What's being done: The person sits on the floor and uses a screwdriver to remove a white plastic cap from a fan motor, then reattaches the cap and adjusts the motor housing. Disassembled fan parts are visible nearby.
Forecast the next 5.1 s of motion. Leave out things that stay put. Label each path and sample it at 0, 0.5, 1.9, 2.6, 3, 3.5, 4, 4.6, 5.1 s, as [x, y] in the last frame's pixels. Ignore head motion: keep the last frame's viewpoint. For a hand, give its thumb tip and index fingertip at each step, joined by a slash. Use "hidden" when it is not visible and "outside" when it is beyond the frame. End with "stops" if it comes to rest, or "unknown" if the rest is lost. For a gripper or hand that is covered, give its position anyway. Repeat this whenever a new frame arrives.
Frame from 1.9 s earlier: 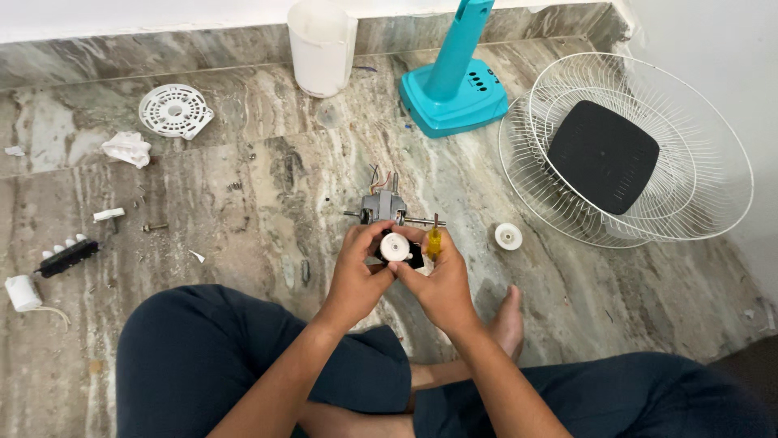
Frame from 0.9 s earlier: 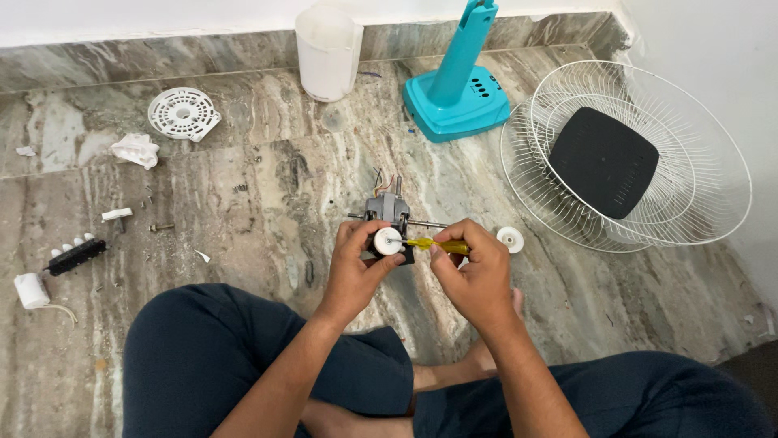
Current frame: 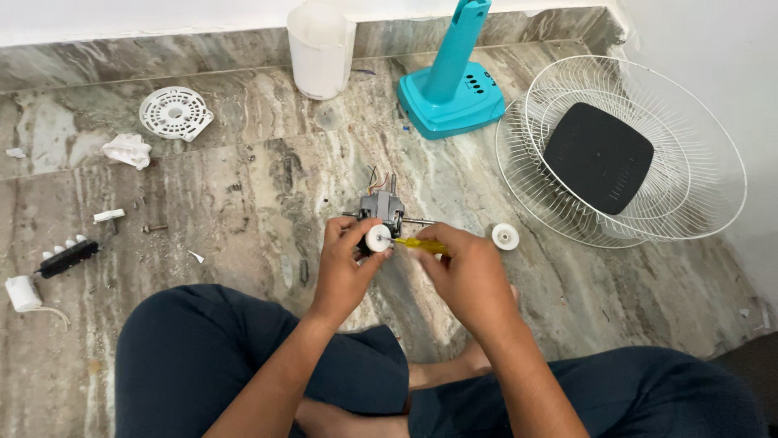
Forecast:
right hand: [416, 256]/[422, 240] [409, 253]/[419, 239] [418, 258]/[414, 241] [409, 255]/[411, 241] [407, 256]/[413, 241] [408, 252]/[416, 239] [402, 251]/[421, 242] [412, 243]/[429, 263] [413, 252]/[423, 239]

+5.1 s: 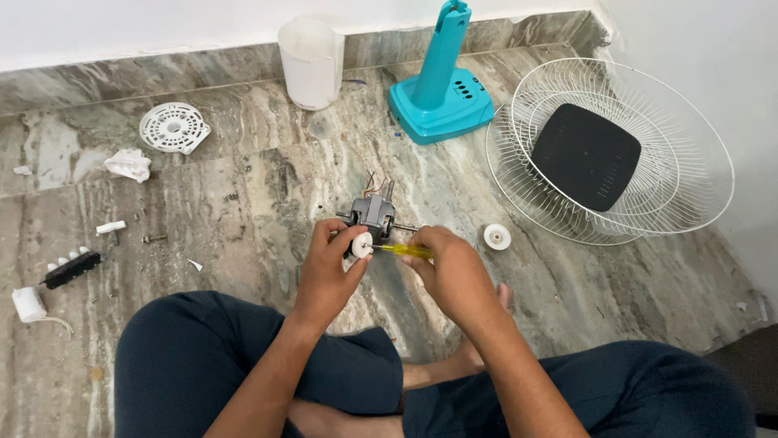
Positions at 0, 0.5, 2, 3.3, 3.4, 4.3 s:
yellow-handled screwdriver: [401, 249] [400, 248] [439, 219] [392, 182] [394, 185] [391, 177]
black gearbox with white round cap: [360, 246] [360, 247] [328, 221] [341, 196] [344, 199] [337, 214]
left hand: [369, 259]/[362, 229] [370, 260]/[364, 228] [347, 228]/[327, 201] [325, 204]/[321, 184] [333, 205]/[326, 184] [350, 231]/[341, 187]
right hand: [401, 257]/[411, 244] [401, 256]/[411, 242] [447, 228]/[429, 246] [355, 211]/[368, 199] [358, 213]/[370, 202] [368, 205]/[381, 203]

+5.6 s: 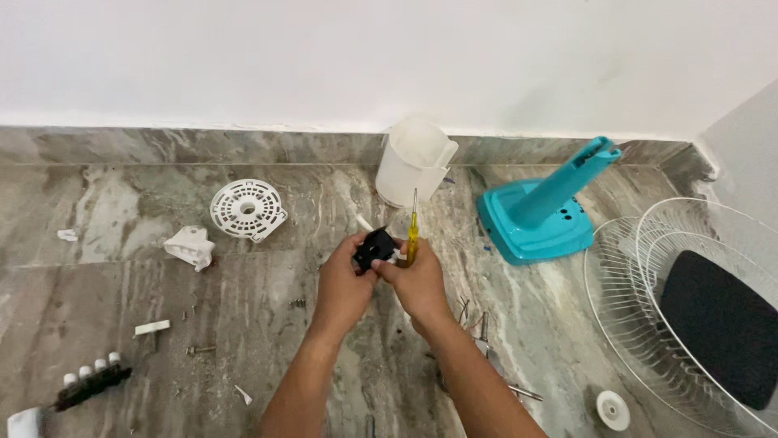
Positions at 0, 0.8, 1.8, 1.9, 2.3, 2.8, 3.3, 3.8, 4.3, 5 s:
yellow-handled screwdriver: [413, 231] [369, 189] [377, 198] [375, 201] [507, 264] [583, 391] [589, 375] [554, 375] [542, 410] [533, 418]
black gearbox with white round cap: [376, 248] [344, 210] [334, 218] stops
grey metal fan motor: [484, 363] [484, 363] [484, 363] [484, 363] [484, 363] [459, 381] [469, 368] [467, 361] [481, 372] [508, 395]
left hand: [379, 264]/[369, 233] [317, 243]/[294, 226] [319, 239]/[309, 225] [323, 236]/[317, 223] [352, 245]/[349, 234] [454, 406]/[429, 359] [471, 394]/[434, 334] [481, 388]/[446, 340] [482, 401]/[473, 347] outside/[538, 388]
right hand: [377, 265]/[394, 247] [345, 220]/[361, 211] [354, 208]/[363, 219] [351, 212]/[358, 226] [515, 277]/[482, 283] [577, 410]/[556, 407] [589, 393]/[573, 399] [550, 374]/[550, 360] [541, 373]/[513, 369] [518, 392]/[525, 393]

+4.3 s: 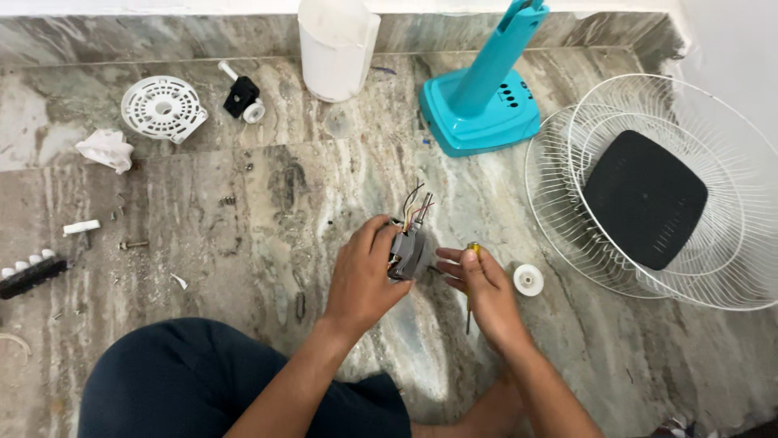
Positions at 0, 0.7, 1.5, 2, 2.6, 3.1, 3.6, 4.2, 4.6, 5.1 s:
yellow-handled screwdriver: [470, 286] [458, 293] [496, 261] [484, 262] [520, 264] [486, 262] [478, 260] [480, 248] [486, 244] [481, 241]
grey metal fan motor: [405, 252] [428, 272] [418, 269] [422, 275] [418, 269] [425, 271] [422, 266] [435, 262] [434, 263] [426, 254]
left hand: [407, 281]/[396, 227] [438, 319]/[452, 259] [427, 295]/[427, 221] [432, 300]/[449, 248] [430, 296]/[433, 242] [438, 293]/[439, 242] [433, 289]/[427, 239] [453, 289]/[438, 237] [443, 288]/[445, 242] [436, 273]/[435, 229]
right hand: [470, 251]/[447, 251] [444, 270]/[453, 271] [461, 252]/[485, 262] [450, 259]/[470, 254] [541, 227]/[510, 239] [493, 254]/[509, 244] [471, 257]/[495, 246] [462, 252]/[477, 233] [469, 245]/[490, 227] [468, 239]/[490, 227]

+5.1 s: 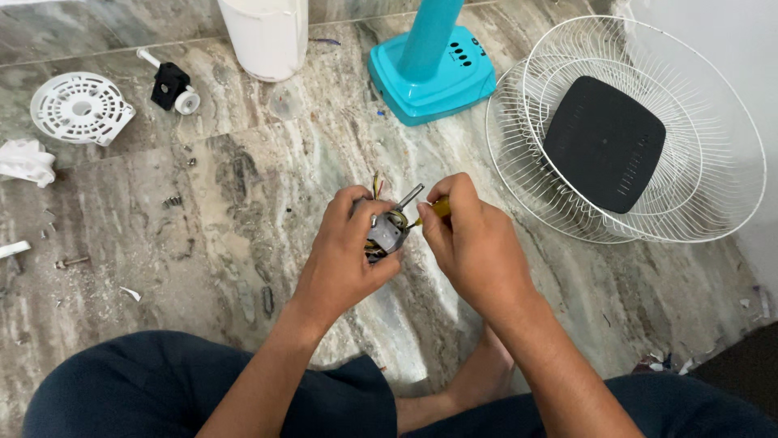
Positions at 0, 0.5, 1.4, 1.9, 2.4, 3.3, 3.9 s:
yellow-handled screwdriver: [433, 212] [430, 217] [421, 227] [433, 224] [425, 233] [430, 227] [424, 231]
left hand: [395, 251]/[387, 205] [393, 261]/[392, 212] [391, 267]/[392, 221] [395, 272]/[399, 224] stops
right hand: [419, 211]/[441, 195] [418, 218]/[435, 202] [415, 216]/[434, 205] [405, 230]/[433, 216] [425, 220]/[433, 203] [414, 220]/[424, 203] [424, 227]/[425, 205]

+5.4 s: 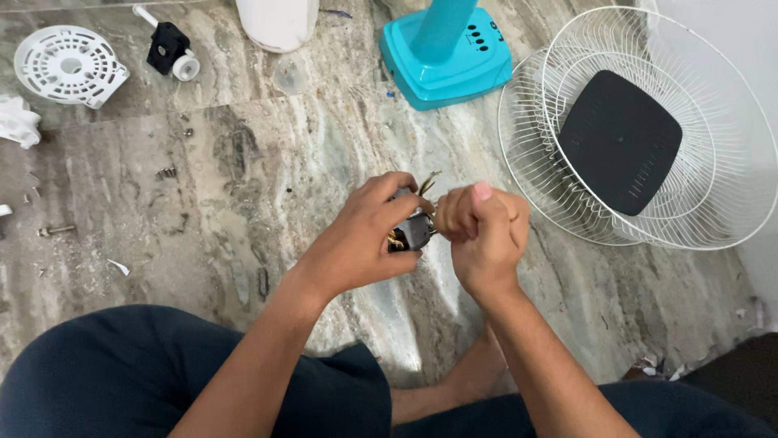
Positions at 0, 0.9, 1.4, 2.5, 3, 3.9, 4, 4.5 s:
yellow-handled screwdriver: [438, 230] [434, 229] hidden [438, 229] [434, 237] [423, 239] [424, 240] [434, 232]
grey metal fan motor: [411, 227] [393, 228] [383, 227] [394, 231] [394, 228] [389, 230] [390, 230] [399, 229]
left hand: [411, 257]/[423, 209] [408, 256]/[403, 208] [403, 251]/[395, 207] [409, 253]/[409, 216] [408, 257]/[408, 217] [404, 256]/[403, 217] [405, 255]/[402, 216] [412, 256]/[409, 219]
right hand: [482, 187]/[475, 236] [503, 174]/[464, 208] [461, 200]/[453, 243] [492, 159]/[455, 160] [461, 183]/[434, 138] [456, 192]/[429, 185] [459, 190]/[438, 185] [469, 174]/[453, 173]

